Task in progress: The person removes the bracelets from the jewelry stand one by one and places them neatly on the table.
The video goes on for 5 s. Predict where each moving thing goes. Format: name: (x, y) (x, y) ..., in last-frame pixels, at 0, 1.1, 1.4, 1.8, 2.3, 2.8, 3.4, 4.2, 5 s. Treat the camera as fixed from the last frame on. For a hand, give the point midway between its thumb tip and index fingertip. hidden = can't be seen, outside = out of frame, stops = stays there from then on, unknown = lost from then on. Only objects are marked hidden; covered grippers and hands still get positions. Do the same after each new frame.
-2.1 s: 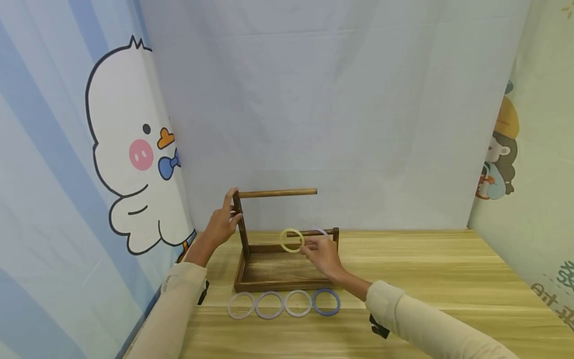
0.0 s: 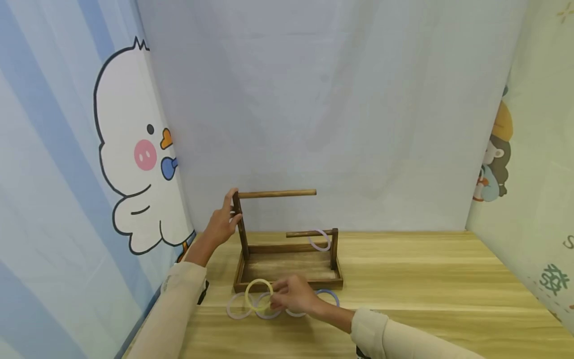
yellow bracelet: (259, 295) (256, 324) (257, 326) (254, 330) stops
right hand: (268, 288) (264, 308) (264, 312) (262, 312) (261, 313) (261, 314) (268, 308) (292, 288) (318, 267)

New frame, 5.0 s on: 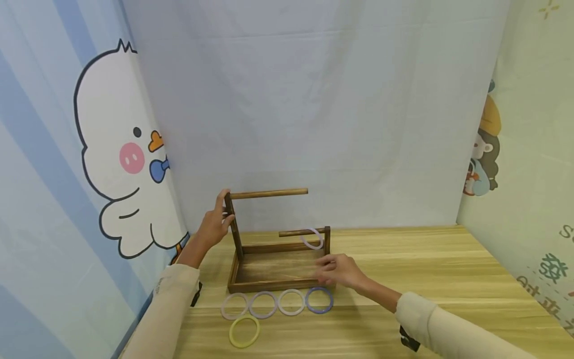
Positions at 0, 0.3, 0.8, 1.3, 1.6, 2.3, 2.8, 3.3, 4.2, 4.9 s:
lavender bracelet: (312, 238) (312, 238) (312, 238) (312, 238) (312, 238) (303, 239) (299, 240) (291, 239) (282, 245) (280, 265)
right hand: (311, 264) (314, 260) (319, 250) (315, 244) (312, 243) (305, 243) (300, 244) (293, 243) (287, 248) (285, 265)

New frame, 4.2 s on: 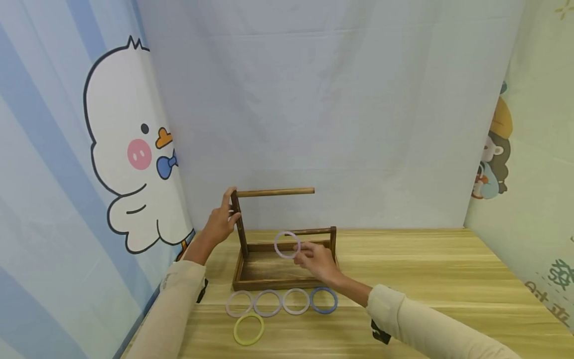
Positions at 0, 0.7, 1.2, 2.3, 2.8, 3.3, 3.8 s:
lavender bracelet: (287, 244) (284, 264) (280, 280) (279, 298) (281, 304) (281, 324) (281, 329)
right hand: (291, 248) (289, 264) (287, 278) (286, 292) (287, 296) (287, 306) (288, 309)

